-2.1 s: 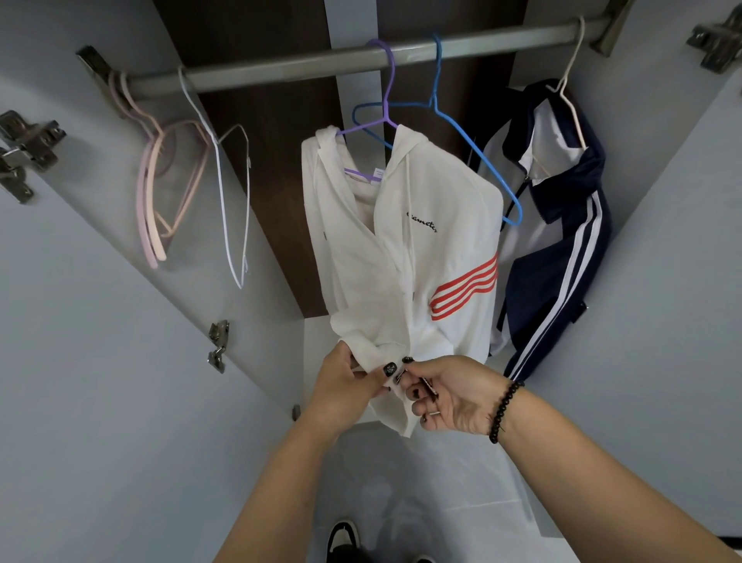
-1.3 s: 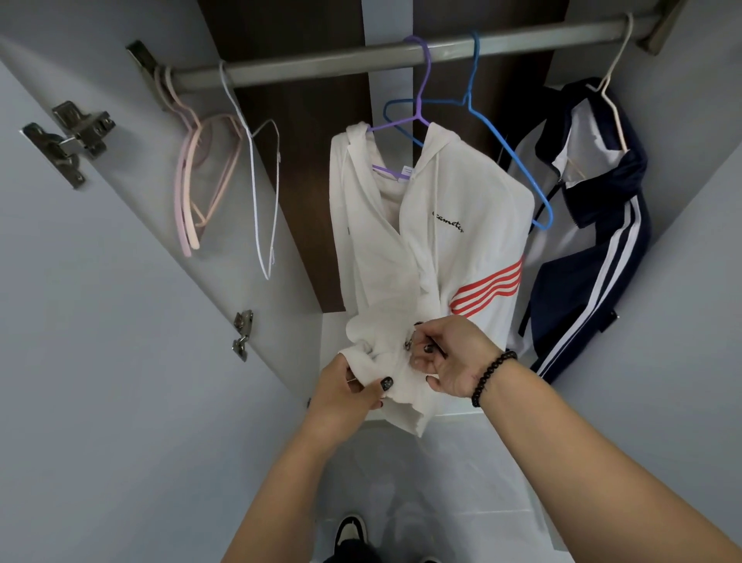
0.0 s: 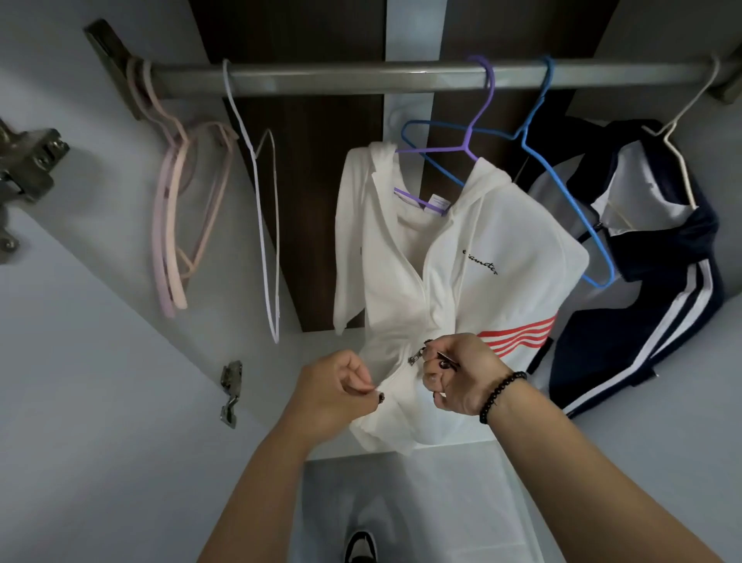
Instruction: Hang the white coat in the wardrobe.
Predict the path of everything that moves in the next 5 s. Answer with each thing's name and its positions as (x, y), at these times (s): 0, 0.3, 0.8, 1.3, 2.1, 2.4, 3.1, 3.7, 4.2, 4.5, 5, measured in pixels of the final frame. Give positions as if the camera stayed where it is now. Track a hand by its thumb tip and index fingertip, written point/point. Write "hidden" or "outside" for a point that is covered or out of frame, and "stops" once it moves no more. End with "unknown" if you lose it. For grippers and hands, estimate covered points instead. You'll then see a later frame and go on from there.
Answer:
white hoodie with red sleeve stripes: (452, 290) (444, 282) (456, 276) (461, 277) (449, 271) (448, 279) (454, 277) (457, 289) (476, 264) (472, 255) (483, 265)
left hand: (377, 400)/(366, 389) (342, 391)/(332, 381) (412, 355)/(407, 356) (384, 380)/(376, 386) (410, 323)/(403, 342) (375, 361)/(373, 376) (412, 298)/(403, 310) (412, 324)/(401, 331) (442, 172)/(442, 140) (468, 135)/(463, 142) (470, 139)/(465, 147)
right hand: (428, 358)/(440, 359) (418, 336)/(425, 334) (429, 328)/(427, 332) (434, 308)/(436, 310) (418, 303)/(427, 304) (425, 298)/(431, 297) (431, 260)/(438, 258) (450, 238)/(457, 242) (483, 203)/(470, 217) (505, 177)/(497, 161) (514, 202)/(517, 202)

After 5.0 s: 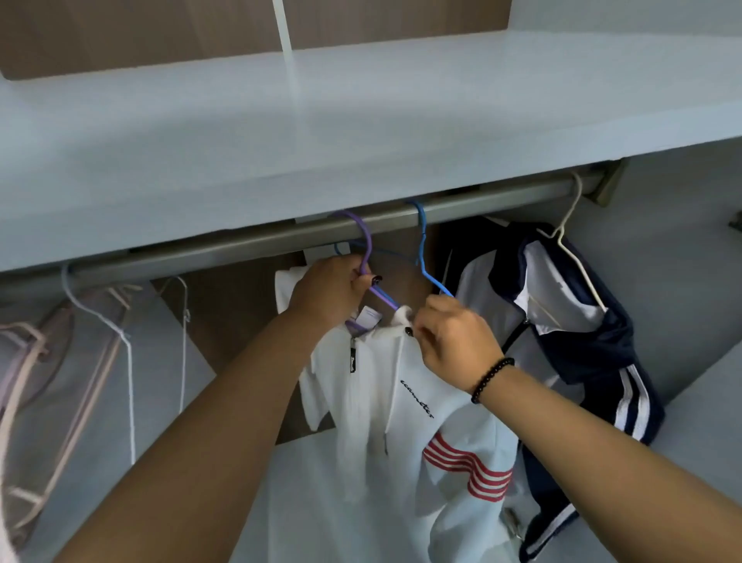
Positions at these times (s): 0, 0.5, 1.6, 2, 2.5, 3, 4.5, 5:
white hoodie with red sleeve stripes: (406, 412) (411, 440) (383, 390) (392, 417) (398, 434) (372, 421) (401, 429) (394, 461)
purple hanger: (366, 276) (365, 287) (361, 284) (362, 289) (368, 294) (358, 288) (365, 292) (362, 298)
left hand: (368, 274)/(366, 280) (360, 291)/(355, 290) (358, 353)/(356, 368) (360, 370)/(364, 395) (374, 411)/(385, 444) (355, 449)/(360, 457) (362, 378)/(369, 392) (353, 371)/(359, 375)
right hand: (426, 334)/(426, 337) (474, 383)/(475, 390) (416, 316)/(410, 323) (443, 345)/(460, 372) (442, 344)/(452, 351) (432, 371)/(440, 353) (429, 386)/(431, 371) (432, 386)/(439, 368)

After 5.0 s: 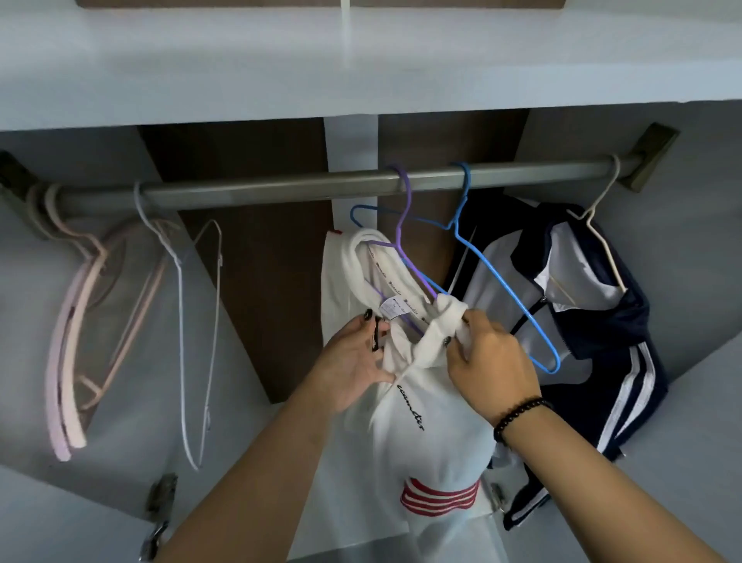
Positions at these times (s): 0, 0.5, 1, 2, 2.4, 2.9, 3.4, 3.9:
white hoodie with red sleeve stripes: (412, 400) (391, 398) (432, 435) (614, 501) (570, 399) (525, 352) (529, 370) (502, 385)
purple hanger: (400, 248) (390, 246) (451, 286) (648, 372) (606, 245) (557, 206) (543, 232) (535, 228)
blue hanger: (456, 238) (456, 238) (456, 238) (464, 233) (484, 236) (483, 247) (507, 242) (522, 278)
left hand: (380, 319)/(385, 324) (367, 322)/(373, 329) (368, 304)/(376, 308) (465, 302)/(469, 299) (475, 313)/(483, 321) (485, 361)/(498, 369) (492, 372)/(500, 368) (503, 399)/(501, 377)
right hand: (456, 337)/(463, 322) (416, 295)/(423, 315) (485, 345)/(473, 362) (707, 440)/(703, 457) (647, 301)/(650, 317) (591, 251)/(584, 262) (580, 279)/(571, 290) (599, 411)/(596, 373)

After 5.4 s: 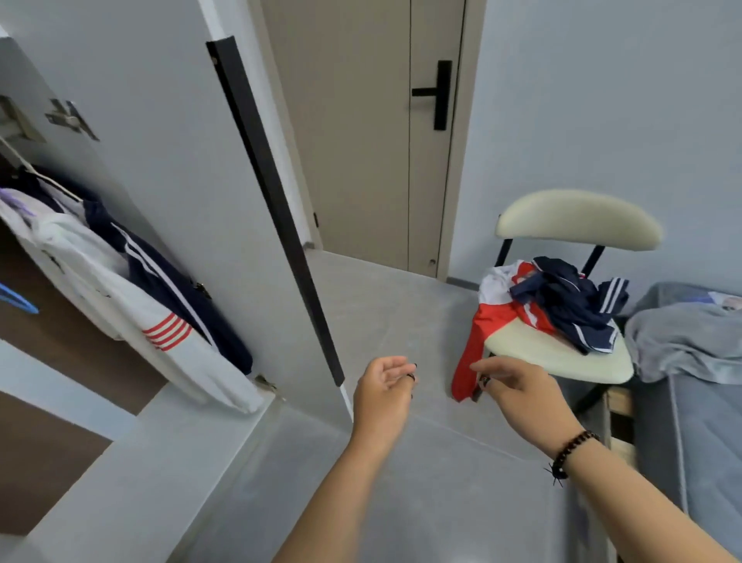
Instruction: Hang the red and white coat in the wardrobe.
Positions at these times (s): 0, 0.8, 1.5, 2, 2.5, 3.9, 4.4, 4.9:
red and white jacket: (495, 313) (495, 313) (495, 313) (495, 313) (493, 320) (516, 276) (496, 275) (475, 259)
navy garment with white stripes: (574, 302) (574, 302) (574, 302) (574, 302) (577, 297) (531, 296) stops
left hand: (405, 378)/(408, 364) (500, 280)/(509, 269) (539, 243)/(538, 236) (527, 259)/(521, 255) (518, 270)/(528, 280) (530, 201)/(547, 195) (523, 162)/(540, 160) (521, 155)/(487, 155)
right hand: (490, 385)/(468, 371) (554, 297)/(546, 290) (577, 235)/(568, 233) (570, 250)/(565, 248) (545, 284)/(565, 271) (544, 257)/(556, 235) (539, 226)/(542, 236) (515, 133)/(510, 140)

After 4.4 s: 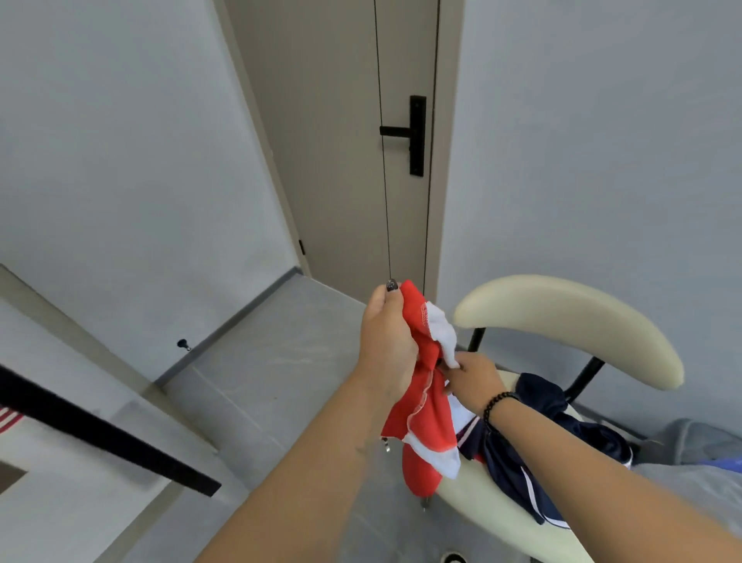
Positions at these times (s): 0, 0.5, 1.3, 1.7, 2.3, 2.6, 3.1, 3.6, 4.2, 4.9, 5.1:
red and white jacket: (427, 389) (382, 377) (337, 386) (336, 395) (294, 427) (283, 438) (197, 484) (116, 527) outside outside outside
left hand: (398, 294)/(414, 301) (344, 313)/(310, 294) (300, 250)/(306, 241) (324, 403)/(281, 384) (179, 340)/(209, 373) (161, 345)/(171, 390) (7, 506)/(14, 502) outside outside outside outside
right hand: (449, 368)/(449, 386) (371, 257)/(361, 269) (316, 333)/(332, 343) (275, 255)/(285, 281) (270, 329)/(273, 286) (236, 367)/(205, 377) (25, 425)/outside outside outside outside outside

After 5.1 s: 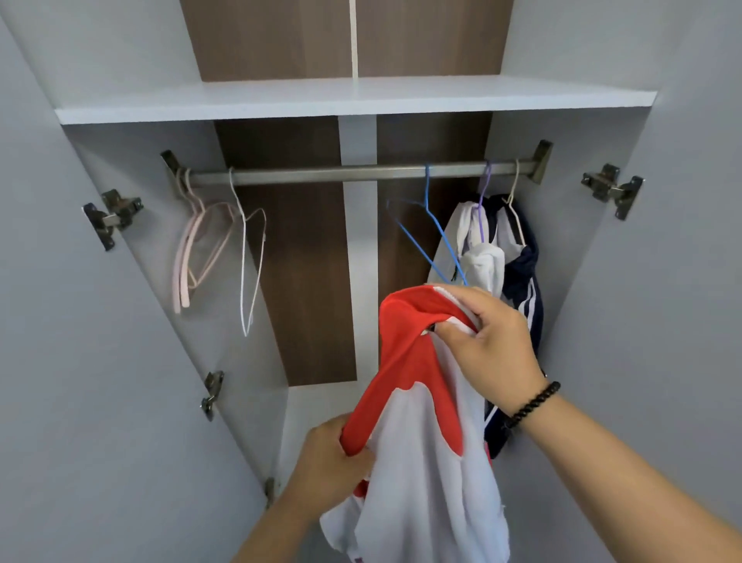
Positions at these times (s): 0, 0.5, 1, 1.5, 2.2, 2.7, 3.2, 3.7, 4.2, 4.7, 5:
blue hanger: (425, 221) (425, 221) (425, 221) (425, 221) (425, 221) (425, 218) (427, 228) (439, 215) (452, 276) (490, 369) (476, 380)
red and white jacket: (420, 424) (395, 377) (389, 340) (379, 339) (394, 318) (389, 304) (356, 300) (365, 323) (374, 338) (345, 404) (322, 439)
left hand: (362, 451)/(368, 447) (328, 385)/(343, 397) (362, 286)/(356, 280) (379, 281)/(367, 287) (363, 292)/(358, 293) (381, 242)/(386, 241) (348, 233)/(354, 239) (351, 262)/(358, 269) (333, 255)/(335, 262) (323, 279)/(317, 281) (298, 303)/(297, 302)
right hand: (438, 321)/(426, 287) (442, 303)/(435, 283) (398, 297)/(389, 271) (364, 296)/(359, 303) (411, 269)/(416, 277) (443, 277)/(432, 273) (431, 252)/(427, 249) (459, 231)/(452, 235) (478, 298)/(513, 315) (503, 366)/(513, 399) (503, 370)/(521, 408)

